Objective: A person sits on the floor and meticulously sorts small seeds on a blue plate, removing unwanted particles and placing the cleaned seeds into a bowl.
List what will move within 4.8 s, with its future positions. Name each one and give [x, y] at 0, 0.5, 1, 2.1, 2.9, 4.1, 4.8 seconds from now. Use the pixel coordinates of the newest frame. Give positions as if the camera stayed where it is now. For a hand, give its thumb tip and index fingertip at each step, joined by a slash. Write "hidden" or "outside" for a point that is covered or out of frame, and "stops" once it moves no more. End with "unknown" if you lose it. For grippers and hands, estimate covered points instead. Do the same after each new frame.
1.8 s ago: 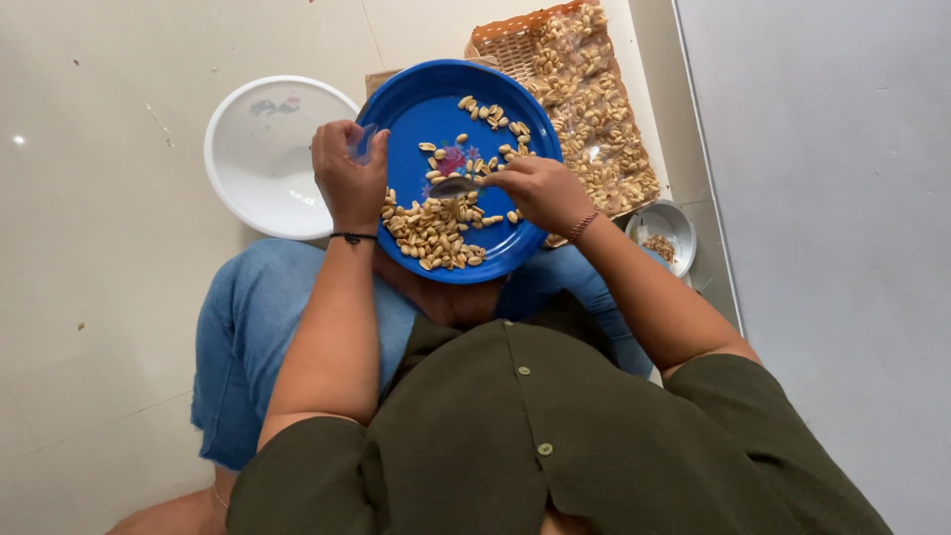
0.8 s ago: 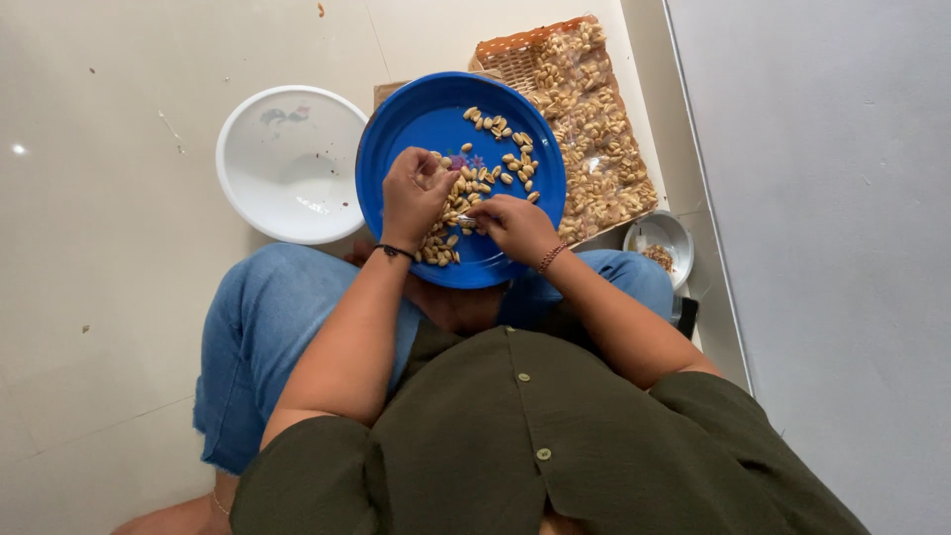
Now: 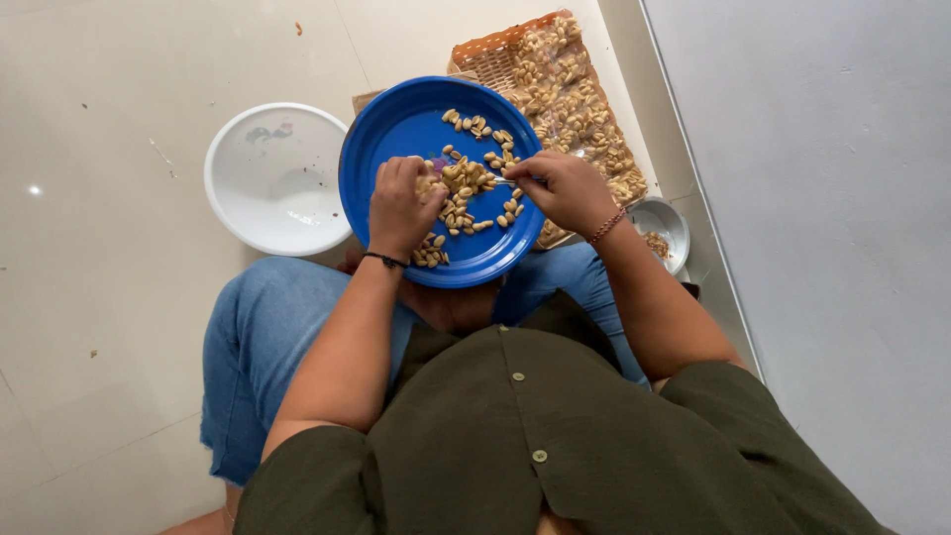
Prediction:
metal spoon: [502, 181] [480, 195] [474, 186] [511, 165] [472, 208] [468, 207] [467, 201]
small clear plastic bag: [431, 183] [449, 182] [443, 188] [424, 178] [411, 175] [432, 189] [425, 186]
left hand: [442, 194]/[423, 176] [452, 213]/[455, 194] [459, 198]/[448, 182] [439, 178]/[428, 174] [429, 168]/[412, 168] [444, 193]/[433, 179] [427, 182]/[425, 175]
right hand: [520, 178]/[510, 179] [500, 194]/[487, 196] [474, 182]/[462, 185] [511, 164]/[503, 169] [479, 195]/[458, 200] [461, 213]/[449, 201] [474, 210]/[458, 204]

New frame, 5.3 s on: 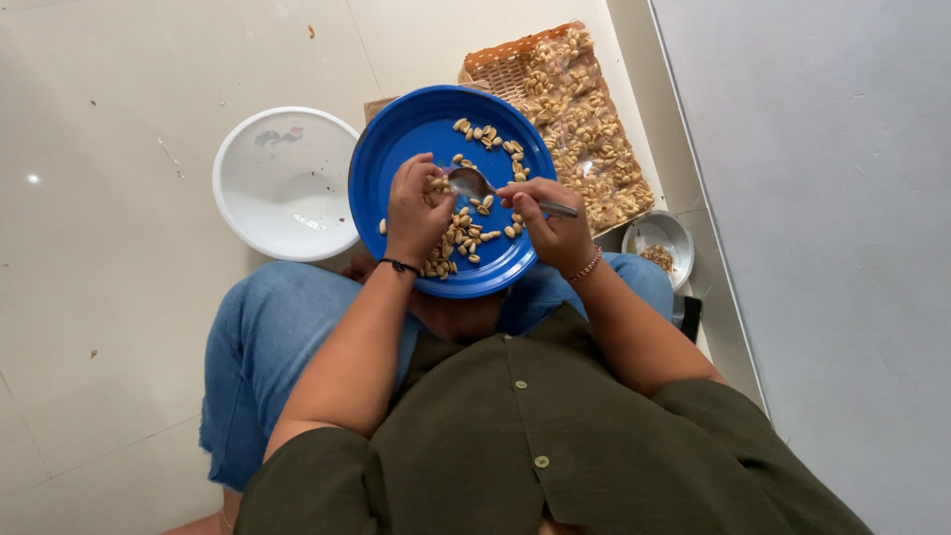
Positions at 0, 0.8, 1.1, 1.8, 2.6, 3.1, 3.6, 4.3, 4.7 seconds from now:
metal spoon: [510, 195] [528, 183] [491, 212] [491, 210] [528, 180] [494, 211] [514, 233] [516, 248] [516, 248]
small clear plastic bag: [438, 189] [438, 192] [436, 194] [436, 194] [436, 193] [436, 196] [438, 187] [471, 202] [486, 226]
left hand: [450, 194]/[440, 180] [453, 190]/[440, 180] [447, 192]/[440, 183] [455, 191]/[438, 181] [452, 192]/[438, 181] [449, 193]/[442, 183] [452, 184]/[445, 166] [470, 193]/[476, 177] [499, 226]/[497, 221]
right hand: [516, 195]/[497, 198] [557, 166]/[534, 176] [494, 221]/[483, 212] [495, 198]/[480, 208] [552, 163]/[527, 172] [497, 217]/[481, 209] [513, 239]/[508, 228] [508, 230]/[509, 200] [506, 237]/[510, 214]

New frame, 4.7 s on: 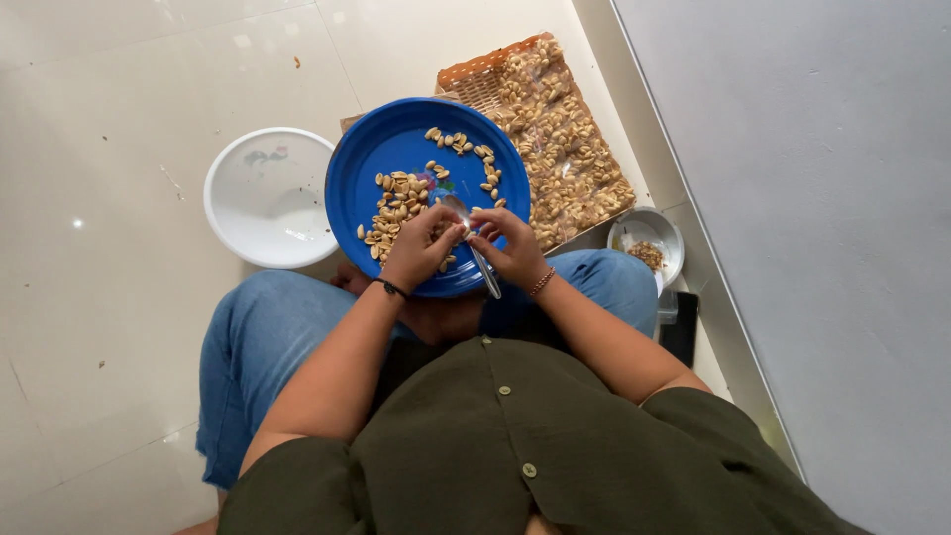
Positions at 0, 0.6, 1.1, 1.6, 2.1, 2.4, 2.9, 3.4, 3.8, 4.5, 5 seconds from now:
left hand: [463, 230]/[462, 225] [476, 250]/[470, 221] [461, 236]/[461, 211] [452, 229]/[447, 212] [460, 237]/[454, 220] [461, 234]/[456, 219] [454, 231]/[452, 221] [455, 230]/[454, 224] [453, 234]/[454, 225] [463, 240]/[460, 229] [458, 226]/[464, 210]

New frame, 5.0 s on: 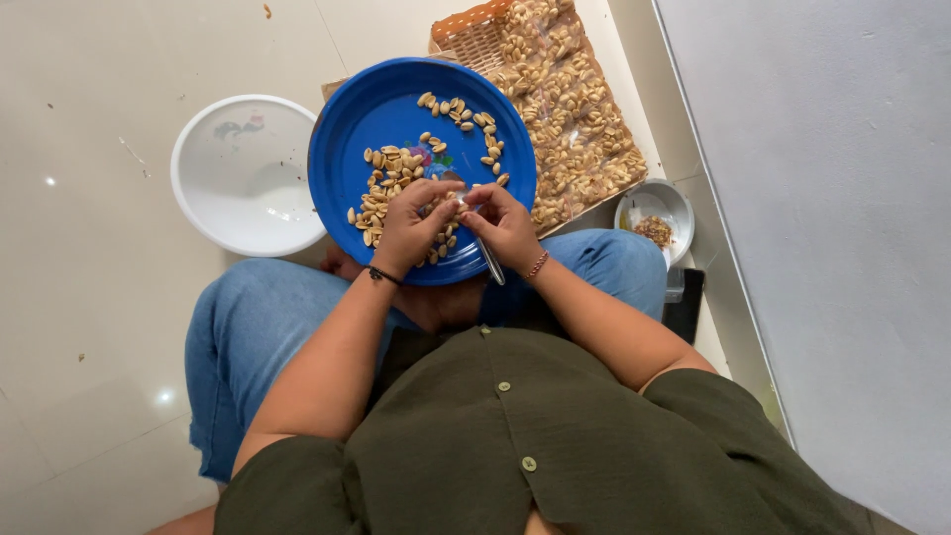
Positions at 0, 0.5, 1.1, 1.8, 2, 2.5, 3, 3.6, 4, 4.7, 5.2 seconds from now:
left hand: [456, 204]/[463, 186] [450, 199]/[463, 193] [467, 220]/[462, 205] [454, 213]/[461, 201] [452, 212]/[459, 203] [457, 219]/[460, 215] [455, 204]/[457, 196] [461, 219]/[461, 215] stops
right hand: [460, 214]/[462, 196] [459, 228]/[464, 210] [470, 206]/[466, 207] [461, 220]/[466, 207] [459, 222]/[465, 207] [462, 217]/[458, 195] [455, 224]/[457, 189] [457, 220]/[459, 215] [448, 232]/[457, 223] [447, 239]/[459, 234] [447, 238]/[450, 217]

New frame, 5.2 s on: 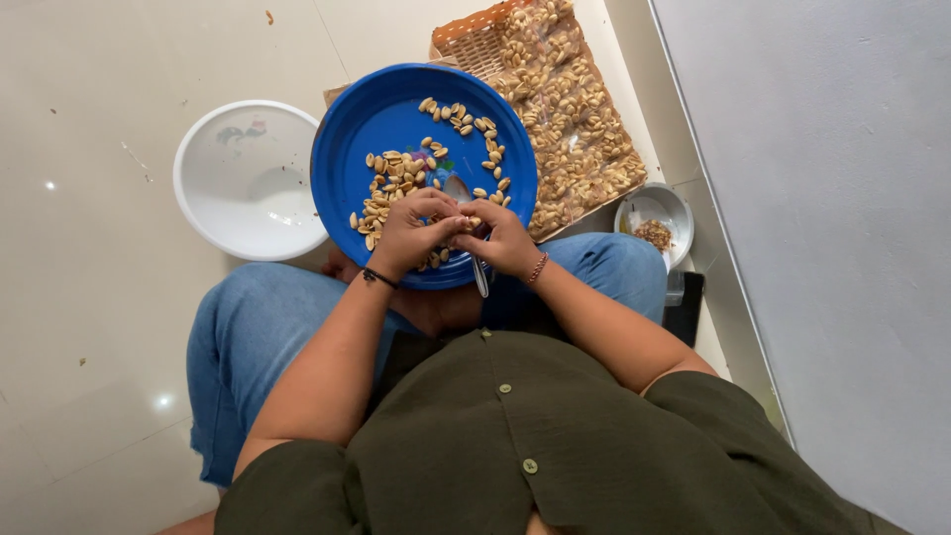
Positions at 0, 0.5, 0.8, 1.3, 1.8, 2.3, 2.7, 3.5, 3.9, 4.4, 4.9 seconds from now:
small clear plastic bag: [464, 223] [461, 215] [463, 211] [464, 211] [507, 181] [535, 20] [519, 36] [509, 52] stops
left hand: [464, 221]/[459, 221] [478, 244]/[470, 189] [470, 232]/[468, 194] [465, 226]/[463, 197] [462, 209]/[456, 177] [465, 197]/[462, 169] [462, 194]/[462, 165] [462, 206]/[460, 182] [217, 164]/[218, 158] [327, 174]/[314, 153] [355, 192]/[340, 173]
right hand: [448, 242]/[452, 221] [465, 222]/[467, 206] [466, 224]/[471, 202] [465, 223]/[470, 194] [514, 177]/[521, 161] [540, 25]/[549, 19] [517, 34]/[526, 34] [587, 132]/[587, 125] [558, 157]/[558, 154] [559, 163]/[559, 162] [552, 169]/[552, 168]

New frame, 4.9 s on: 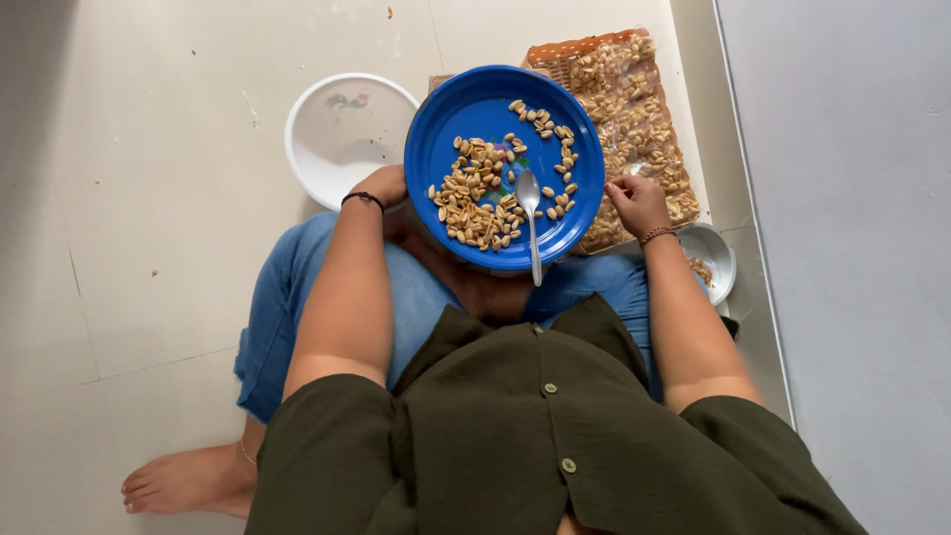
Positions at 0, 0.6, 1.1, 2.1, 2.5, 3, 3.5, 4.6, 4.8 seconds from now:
small clear plastic bag: hidden hidden [371, 155] [489, 155] [524, 173] [524, 197] [521, 203] [514, 206] [515, 210]
left hand: [414, 173]/[402, 153] [408, 205]/[398, 193] [364, 166]/[364, 168] [474, 140]/[477, 139] [498, 166]/[504, 164] [537, 203]/[513, 194] [512, 200]/[512, 202] [507, 210]/[498, 214] [508, 212]/[499, 216]
right hand: [608, 187]/[608, 186] [606, 186]/[604, 184] [605, 188]/[605, 187] [536, 181]/[527, 168] [545, 181]/[537, 188] [530, 198]/[544, 212] [518, 210]/[540, 228] [532, 209]/[518, 209] [524, 215]/[512, 219]

